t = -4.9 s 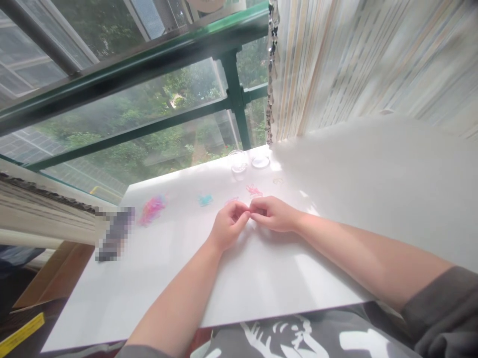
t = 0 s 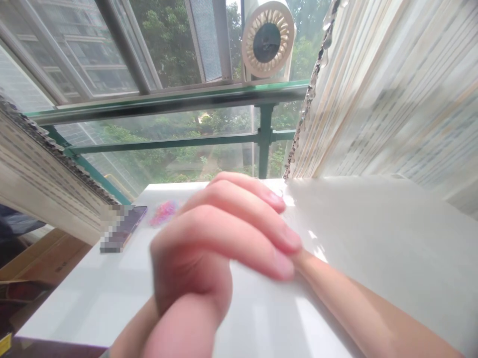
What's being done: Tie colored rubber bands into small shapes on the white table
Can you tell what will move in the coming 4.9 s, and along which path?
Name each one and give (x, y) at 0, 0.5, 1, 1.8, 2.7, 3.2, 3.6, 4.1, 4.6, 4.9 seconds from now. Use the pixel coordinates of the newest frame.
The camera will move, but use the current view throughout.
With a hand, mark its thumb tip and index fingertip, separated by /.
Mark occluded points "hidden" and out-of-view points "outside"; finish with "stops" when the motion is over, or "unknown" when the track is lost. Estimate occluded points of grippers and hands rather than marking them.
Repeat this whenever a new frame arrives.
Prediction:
left hand: (227, 293)/(263, 259) (257, 239)/(263, 238) (217, 215)/(221, 214) (204, 216)/(209, 209) (204, 208)/(207, 206) (208, 211)/(210, 209) (204, 217)/(208, 213) (171, 217)/(171, 211) (177, 211)/(180, 207) (173, 210)/(179, 205)

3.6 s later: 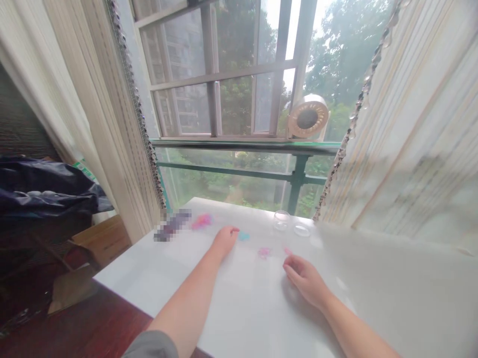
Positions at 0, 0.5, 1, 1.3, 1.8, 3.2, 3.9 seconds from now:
small colored rubber band: hidden hidden hidden (212, 216) (230, 212) (276, 258) (277, 264)
left hand: (234, 233)/(237, 231) (207, 225)/(208, 221) (211, 222)/(215, 220) (209, 220)/(214, 218) (229, 212)/(230, 208) (277, 258)/(276, 253) (278, 266)/(278, 261)
right hand: (283, 266)/(286, 272) (284, 266)/(285, 273) (285, 267)/(287, 273) (285, 266)/(287, 272) (285, 266)/(286, 273) (282, 268)/(281, 264) (282, 266)/(284, 271)

